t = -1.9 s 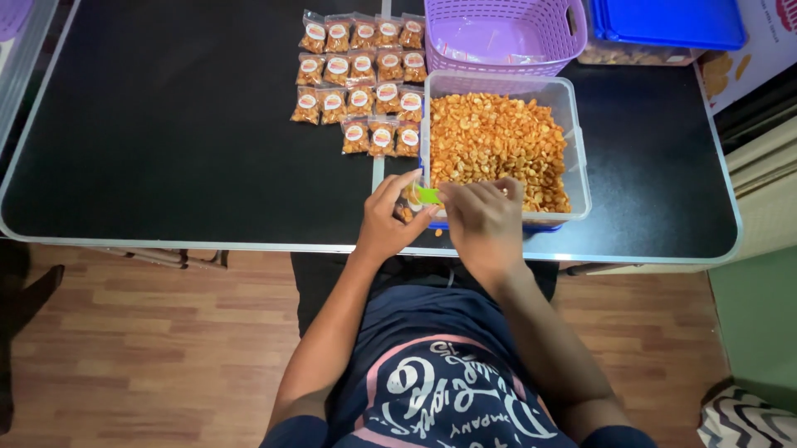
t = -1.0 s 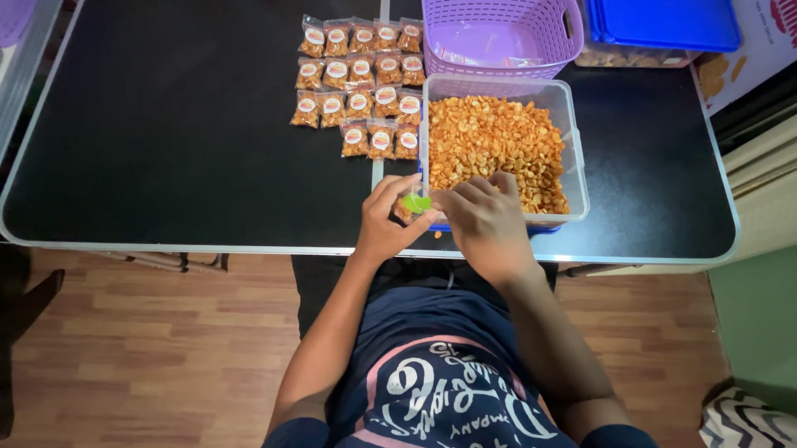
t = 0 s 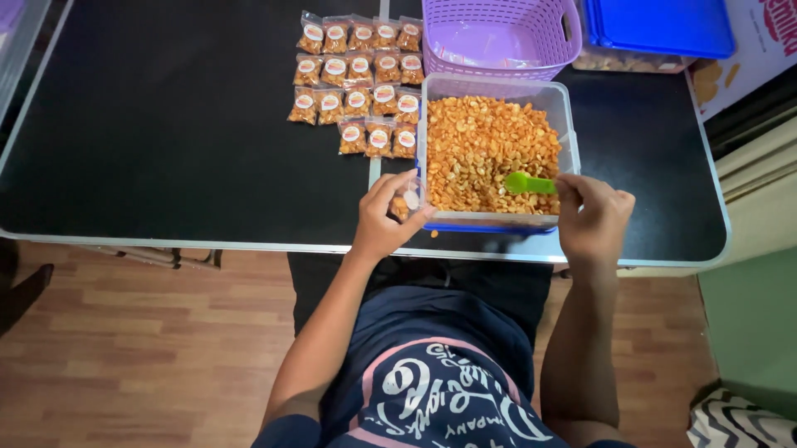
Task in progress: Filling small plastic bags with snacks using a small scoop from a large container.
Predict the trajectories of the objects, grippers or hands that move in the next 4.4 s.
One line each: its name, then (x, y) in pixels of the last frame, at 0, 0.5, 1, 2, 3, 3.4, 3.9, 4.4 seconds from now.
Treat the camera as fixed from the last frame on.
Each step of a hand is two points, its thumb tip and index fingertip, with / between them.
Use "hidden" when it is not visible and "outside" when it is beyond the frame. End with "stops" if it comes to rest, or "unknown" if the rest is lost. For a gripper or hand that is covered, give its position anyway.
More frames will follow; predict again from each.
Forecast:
green plastic scoop: (533, 184) (509, 178) (501, 185) (485, 186) (484, 188) (486, 185) (463, 181) (449, 186)
right hand: (559, 177)/(558, 180) (527, 172)/(526, 174) (523, 180)/(522, 179) (509, 180)/(506, 179) (507, 180)/(502, 178) (518, 179)/(513, 176) (495, 172)/(493, 169) (478, 179)/(476, 176)

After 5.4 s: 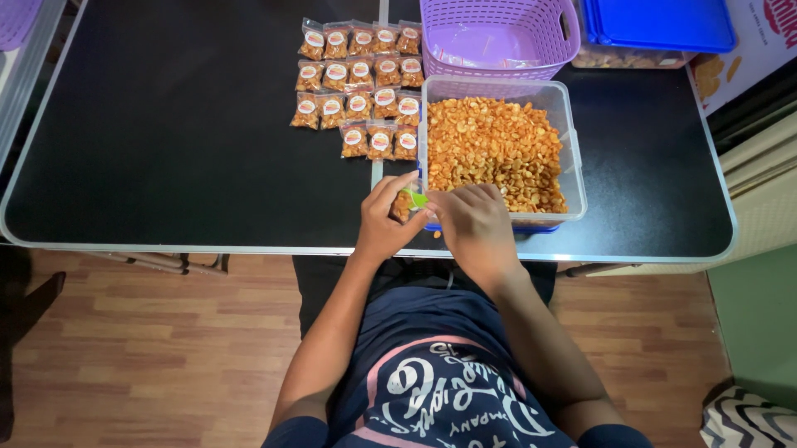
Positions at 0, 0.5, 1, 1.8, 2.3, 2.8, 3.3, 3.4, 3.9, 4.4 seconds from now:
green plastic scoop: (420, 199) (424, 196) (420, 200) (451, 191) (552, 195) (545, 197) (459, 204) (454, 206) (455, 213) (463, 200)
right hand: (436, 204)/(430, 200) (446, 197)/(437, 198) (442, 199)/(437, 201) (483, 192)/(474, 189) (586, 189)/(577, 187) (582, 187)/(575, 183) (468, 194)/(471, 201) (461, 197)/(466, 208) (467, 207)/(476, 216) (477, 190)/(479, 200)

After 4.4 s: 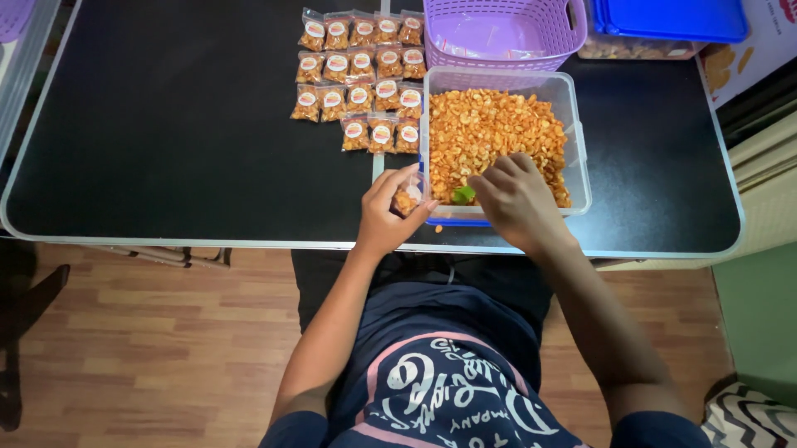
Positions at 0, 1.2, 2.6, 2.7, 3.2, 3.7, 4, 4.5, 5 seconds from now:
green plastic scoop: (464, 194) (498, 193) (449, 184) (442, 185) (428, 190) (426, 194) (420, 194) (484, 178) (529, 188)
right hand: (479, 184)/(481, 194) (519, 183)/(522, 181) (472, 176)/(471, 175) (464, 179)/(465, 179) (451, 187)/(445, 190) (445, 190)/(438, 190) (435, 191)/(435, 192) (513, 175)/(509, 179) (559, 182)/(553, 181)

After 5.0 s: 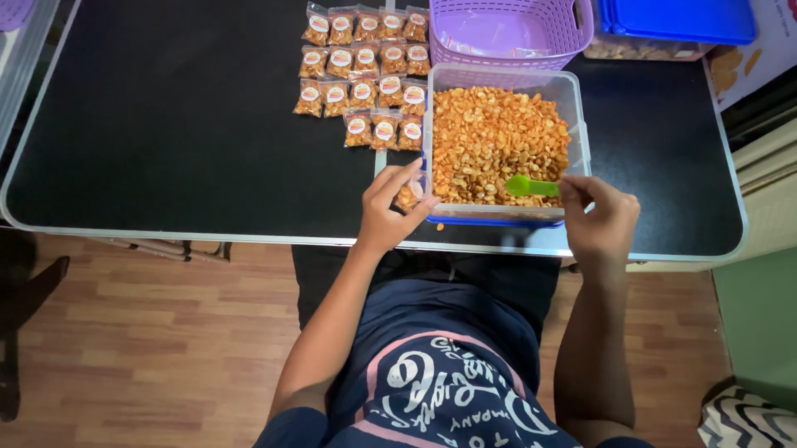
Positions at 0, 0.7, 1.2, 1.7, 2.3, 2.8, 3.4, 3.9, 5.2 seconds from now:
green plastic scoop: (534, 188) (510, 189) (500, 191) (491, 174) (454, 178) (431, 190) (431, 193) (431, 189) (519, 179)
right hand: (564, 182)/(558, 181) (534, 184)/(532, 182) (528, 182)/(524, 181) (520, 166)/(521, 162) (484, 174)/(482, 174) (454, 185)/(447, 194) (456, 187)/(452, 195) (454, 186)/(448, 193) (543, 171)/(542, 171)

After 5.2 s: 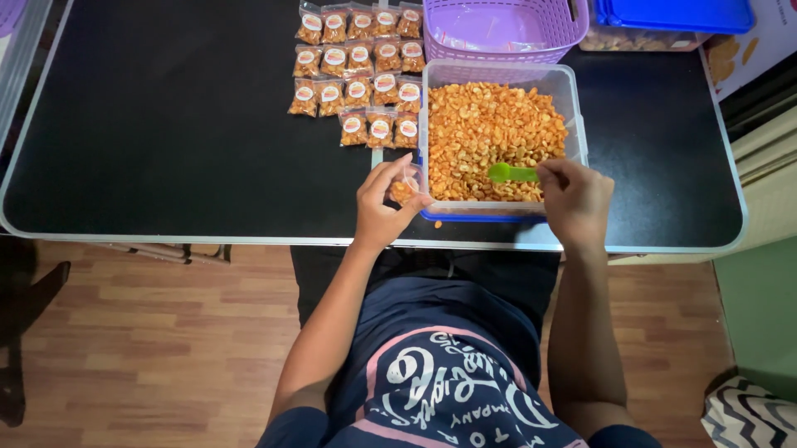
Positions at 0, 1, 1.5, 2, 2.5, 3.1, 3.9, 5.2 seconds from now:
green plastic scoop: (516, 174) (505, 176) (503, 178) (500, 177) (474, 171) (438, 177) (426, 183) (450, 173)
right hand: (539, 166)/(538, 166) (528, 169)/(527, 171) (524, 170)/(524, 169) (526, 169)/(524, 165) (500, 163)/(502, 160) (459, 172)/(457, 175) (447, 183)/(445, 185) (476, 172)/(476, 174)

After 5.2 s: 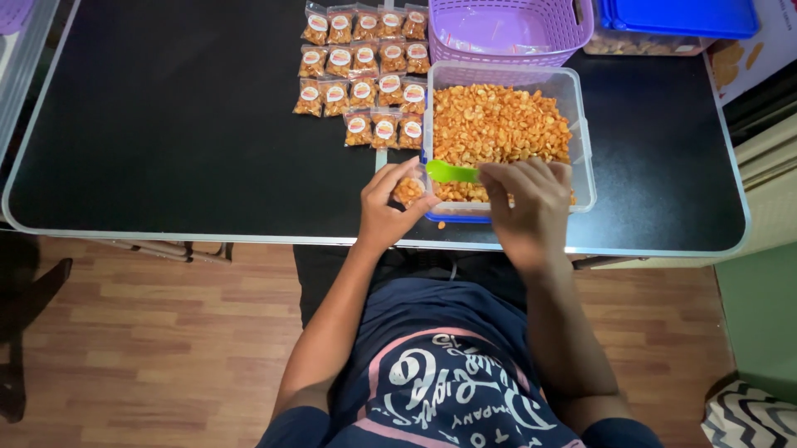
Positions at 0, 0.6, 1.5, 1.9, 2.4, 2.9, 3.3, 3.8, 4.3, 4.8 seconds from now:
green plastic scoop: (455, 173) (531, 179) (504, 178) (505, 181) (502, 179) (483, 171) (459, 175) (453, 178) (441, 181) (448, 179)
right hand: (481, 172)/(481, 175) (560, 173)/(558, 175) (525, 172)/(525, 171) (528, 173)/(527, 173) (530, 171)/(527, 169) (516, 164)/(513, 160) (492, 175)/(490, 170) (481, 181)/(479, 179) (470, 189)/(460, 194) (479, 185)/(471, 190)

